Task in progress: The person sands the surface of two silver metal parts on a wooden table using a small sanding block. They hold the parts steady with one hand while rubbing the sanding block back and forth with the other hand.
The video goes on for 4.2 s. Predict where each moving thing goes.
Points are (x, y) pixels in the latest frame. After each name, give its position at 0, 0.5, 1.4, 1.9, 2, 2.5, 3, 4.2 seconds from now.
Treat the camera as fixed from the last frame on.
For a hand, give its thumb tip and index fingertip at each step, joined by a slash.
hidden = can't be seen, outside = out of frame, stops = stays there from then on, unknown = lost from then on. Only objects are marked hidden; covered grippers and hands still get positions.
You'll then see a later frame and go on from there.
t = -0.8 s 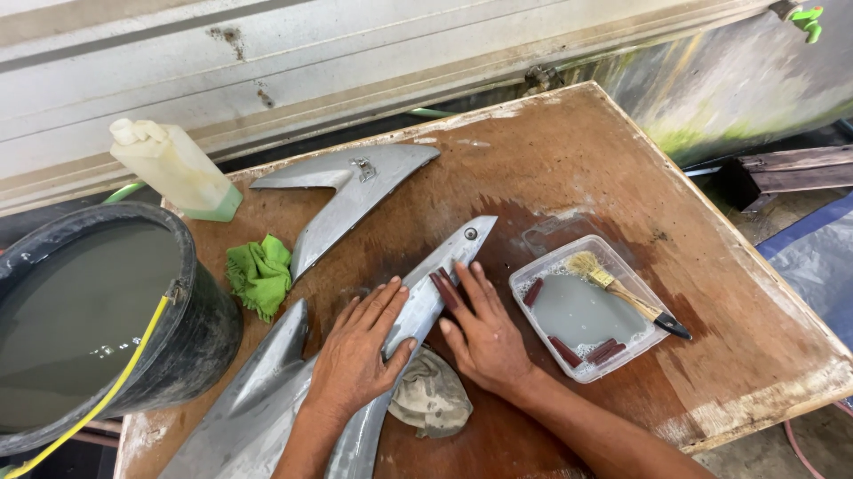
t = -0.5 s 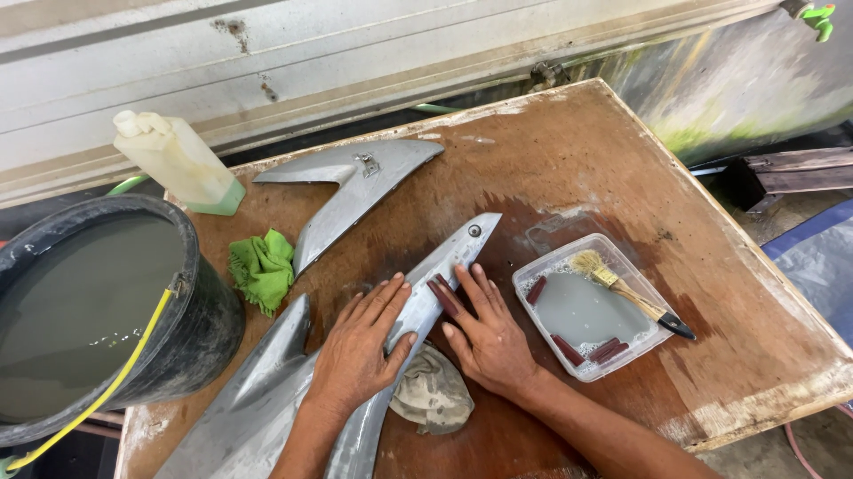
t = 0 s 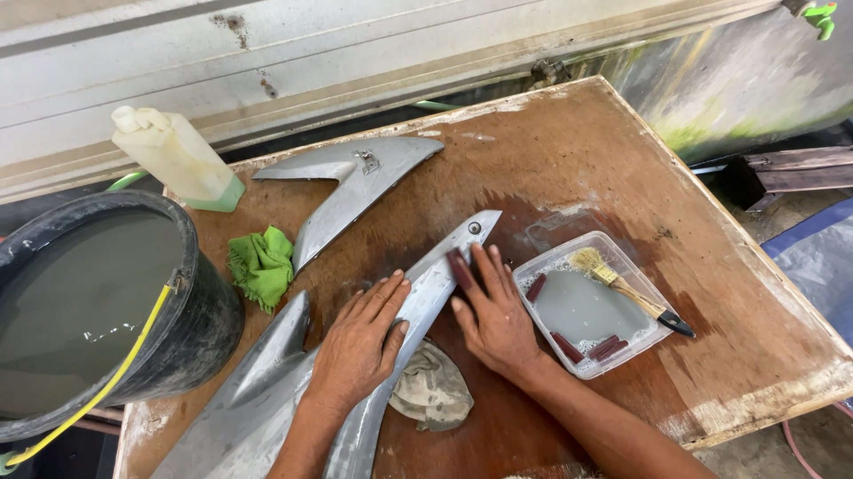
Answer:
small dark red sanding block: (462, 270) (460, 266) (449, 284) (437, 292) (452, 272) (446, 283) (438, 289) (461, 261)
left hand: (405, 325)/(403, 281) (402, 323)/(403, 281) (402, 322)/(402, 281) (403, 325)/(402, 283) (403, 324)/(401, 282) (387, 321)/(398, 286) (394, 327)/(398, 288) (400, 332)/(394, 286)
right hand: (456, 302)/(459, 256) (456, 299)/(457, 256) (448, 311)/(443, 269) (440, 326)/(432, 283) (451, 301)/(449, 258) (444, 312)/(436, 274) (440, 316)/(429, 281) (450, 295)/(460, 248)

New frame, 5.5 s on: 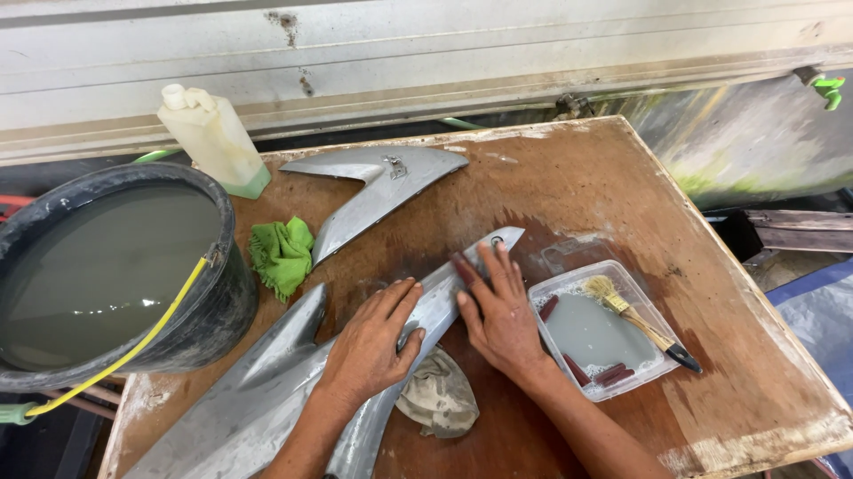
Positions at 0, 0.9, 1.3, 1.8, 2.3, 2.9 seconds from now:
small dark red sanding block: (467, 271) (484, 257) (462, 276) (457, 299) (471, 290) (472, 281)
right hand: (461, 295)/(459, 258) (473, 278)/(479, 241) (454, 300)/(456, 260) (452, 327)/(448, 282) (464, 316)/(468, 272) (468, 311)/(471, 271)

